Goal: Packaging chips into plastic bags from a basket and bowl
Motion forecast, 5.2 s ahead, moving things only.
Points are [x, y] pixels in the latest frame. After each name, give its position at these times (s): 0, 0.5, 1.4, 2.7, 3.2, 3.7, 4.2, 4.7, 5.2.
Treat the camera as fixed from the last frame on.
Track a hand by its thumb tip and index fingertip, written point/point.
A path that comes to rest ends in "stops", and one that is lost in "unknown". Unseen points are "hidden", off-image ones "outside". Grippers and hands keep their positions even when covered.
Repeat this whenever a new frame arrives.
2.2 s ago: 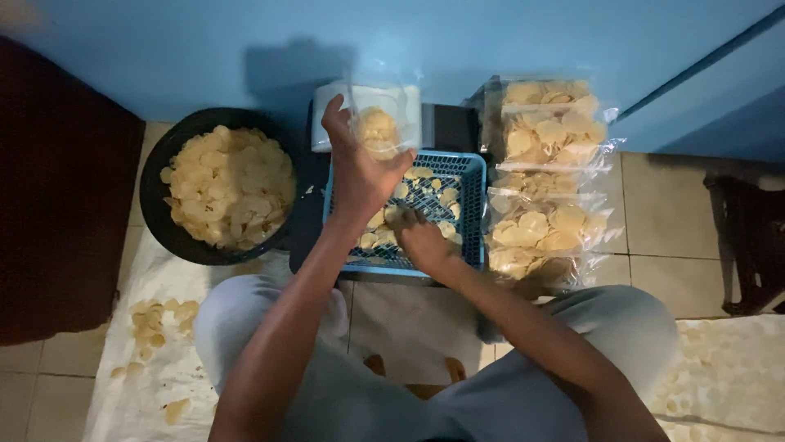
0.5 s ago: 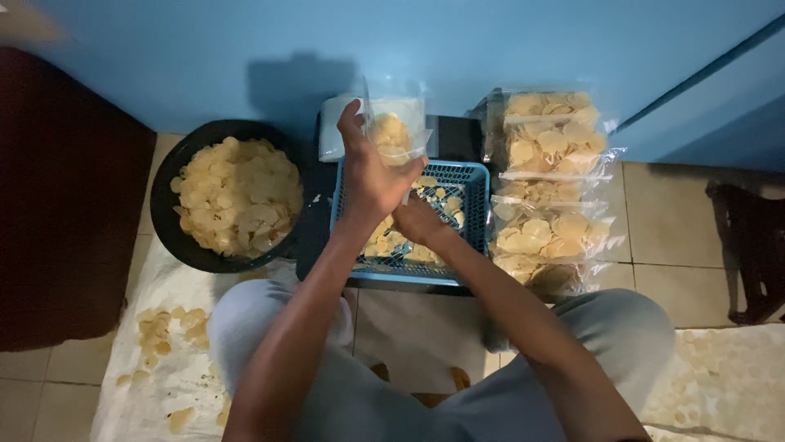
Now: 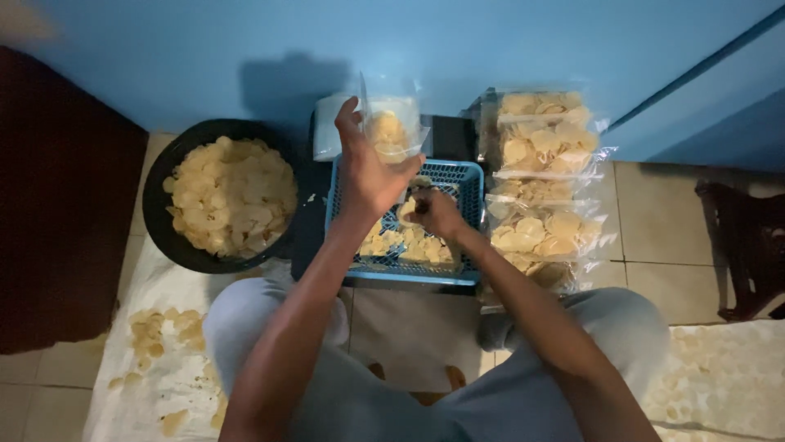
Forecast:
clear plastic bag of chips: [389, 134] [401, 150] [431, 193] [374, 128] [366, 125] [373, 128] [386, 134] [384, 137] [389, 141]
handful of pale yellow chips: [410, 210] [454, 157] hidden hidden hidden hidden hidden hidden hidden
left hand: [420, 153]/[352, 96] [428, 173]/[368, 111] [436, 219]/[428, 164] [406, 142]/[328, 87] [398, 137]/[315, 81] [409, 146]/[334, 83] [417, 156]/[357, 95] stops
right hand: [404, 218]/[413, 207] [448, 170]/[461, 166] [449, 195]/[450, 191] [393, 205]/[392, 205] [367, 211]/[366, 208] [414, 218]/[413, 207] [426, 227]/[405, 213] [412, 234]/[399, 206] [405, 231]/[408, 216]

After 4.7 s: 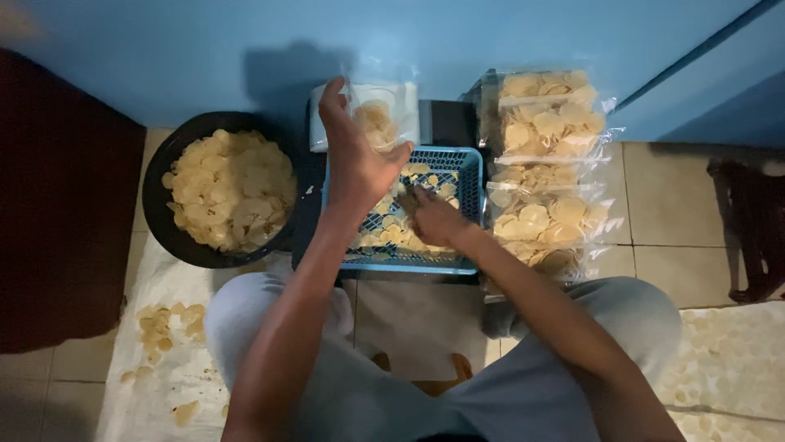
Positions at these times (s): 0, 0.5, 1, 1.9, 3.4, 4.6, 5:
clear plastic bag of chips: [375, 125] [381, 130] [386, 135] [397, 141] [415, 178] stops
left hand: [411, 143]/[346, 85] [413, 148]/[344, 83] [414, 154]/[350, 88] [421, 161]/[365, 92] [433, 204]/[392, 143] [440, 212]/[416, 147] [449, 210]/[405, 143]
right hand: [412, 224]/[398, 195] [404, 220]/[406, 206] [428, 224]/[435, 228] [432, 216]/[436, 213] [470, 167]/[485, 173] [424, 181]/[424, 166] [420, 178]/[415, 165]

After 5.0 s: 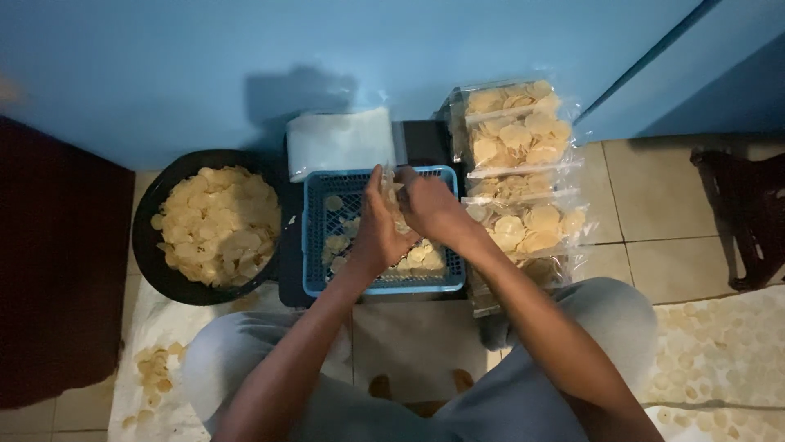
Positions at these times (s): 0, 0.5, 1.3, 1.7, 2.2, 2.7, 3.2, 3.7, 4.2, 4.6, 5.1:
clear plastic bag of chips: [394, 200] [394, 202] [397, 203] [398, 206] [383, 187] [318, 166] [358, 181] [401, 198] [400, 205] [400, 205] [372, 182]
handful of pale yellow chips: hidden hidden hidden hidden hidden [416, 228] [416, 225] [411, 183] hidden hidden hidden
left hand: [427, 228]/[377, 167] [426, 230]/[376, 172] [421, 225]/[377, 174] [421, 231]/[377, 175] [406, 206]/[357, 165] [363, 182]/[283, 150] [395, 209]/[329, 158] [412, 227]/[381, 176] [413, 231]/[386, 181] [420, 239]/[388, 180] [402, 203]/[345, 158]
right hand: [395, 199]/[390, 187] [399, 195]/[399, 185] [400, 206]/[406, 212] [407, 209]/[402, 213] [436, 171]/[434, 169] [417, 241]/[421, 240] [430, 228]/[435, 232] [422, 187]/[415, 176] [409, 211]/[396, 213] [404, 218]/[415, 207] [438, 153]/[419, 152]

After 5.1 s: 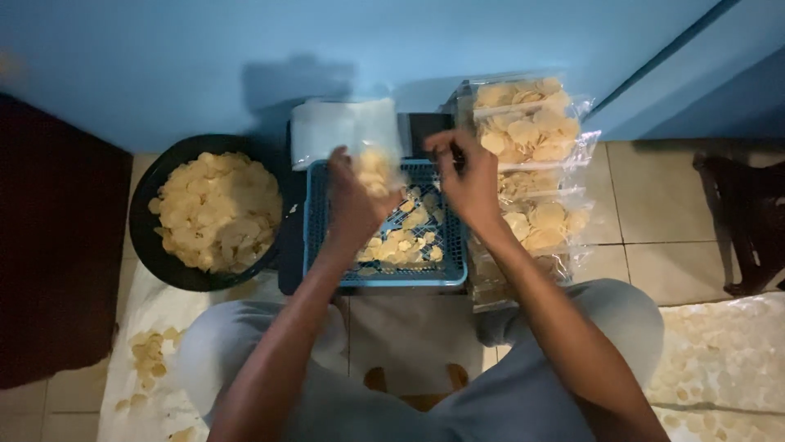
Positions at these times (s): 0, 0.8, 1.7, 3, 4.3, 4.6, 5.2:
clear plastic bag of chips: [375, 172] [383, 178] [397, 191] [402, 198] [332, 145] [341, 145] [346, 145]
left hand: [404, 195]/[348, 147] [412, 205]/[359, 148] [415, 214]/[383, 162] [418, 224]/[386, 165] [369, 157]/[294, 123] [376, 157]/[301, 121] [378, 159]/[308, 121]
right hand: [444, 145]/[424, 143] [386, 239]/[400, 247] [404, 195]/[400, 187] [398, 197]/[399, 189] [405, 242]/[404, 239] [404, 247]/[402, 243] [390, 255]/[387, 240]

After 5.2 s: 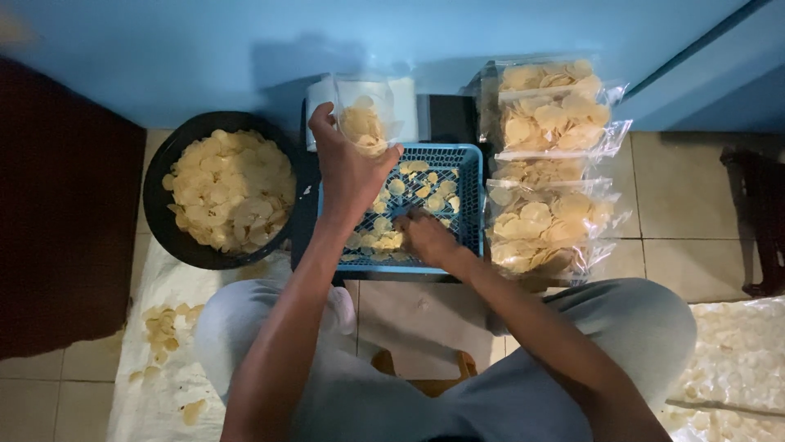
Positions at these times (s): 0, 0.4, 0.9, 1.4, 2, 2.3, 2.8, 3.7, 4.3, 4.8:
clear plastic bag of chips: [364, 125] [365, 127] [412, 167] [423, 183] [420, 185] [412, 171] [440, 155] [413, 176] [417, 171] [426, 176]
left hand: [397, 141]/[326, 98] [399, 145]/[327, 99] [428, 189]/[391, 133] [435, 203]/[411, 150] [438, 202]/[405, 147] [429, 194]/[388, 143] [444, 175]/[375, 120] [349, 172]/[362, 183] [355, 172]/[361, 179] [365, 168]/[348, 169]
right hand: [402, 241]/[399, 226] [403, 233]/[416, 237] [442, 143]/[462, 141] [429, 171]/[434, 178] [424, 183]/[409, 183] [439, 153]/[424, 147] [463, 153]/[454, 150] [468, 191]/[463, 180] [463, 170]/[471, 141] [478, 157]/[476, 141]

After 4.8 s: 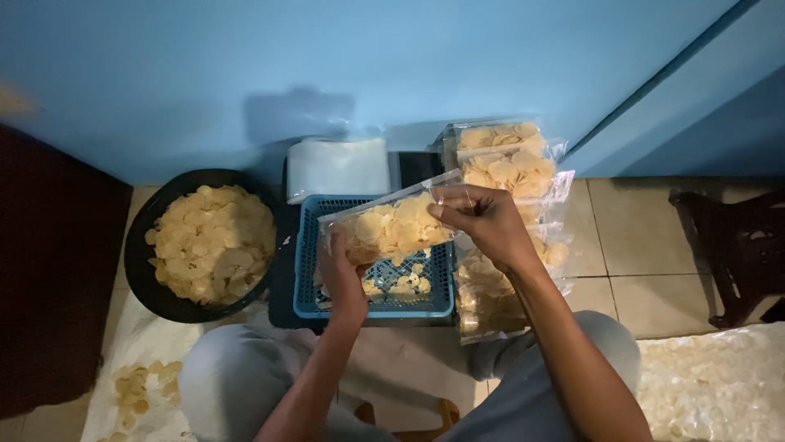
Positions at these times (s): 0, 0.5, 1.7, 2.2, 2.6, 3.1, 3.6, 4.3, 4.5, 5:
clear plastic bag of chips: [392, 226] [395, 227] [394, 227] [402, 224] [401, 218] [399, 226] [403, 216] [508, 129] stops
left hand: [337, 220]/[323, 221] [335, 226]/[336, 228] [339, 223]/[336, 220] [350, 219]/[341, 223] [348, 214]/[350, 222] [353, 228]/[366, 240] [353, 238]/[384, 231] [391, 226]/[404, 222] [394, 226]/[404, 222] [390, 220]/[396, 216]
right hand: [435, 209]/[433, 194] [433, 206]/[428, 189] [427, 216]/[431, 229] [435, 210]/[435, 191] [448, 200]/[445, 184] [445, 233]/[442, 227] [412, 220]/[461, 172] [537, 115]/[532, 134] [544, 111]/[535, 135] [525, 125]/[541, 153]

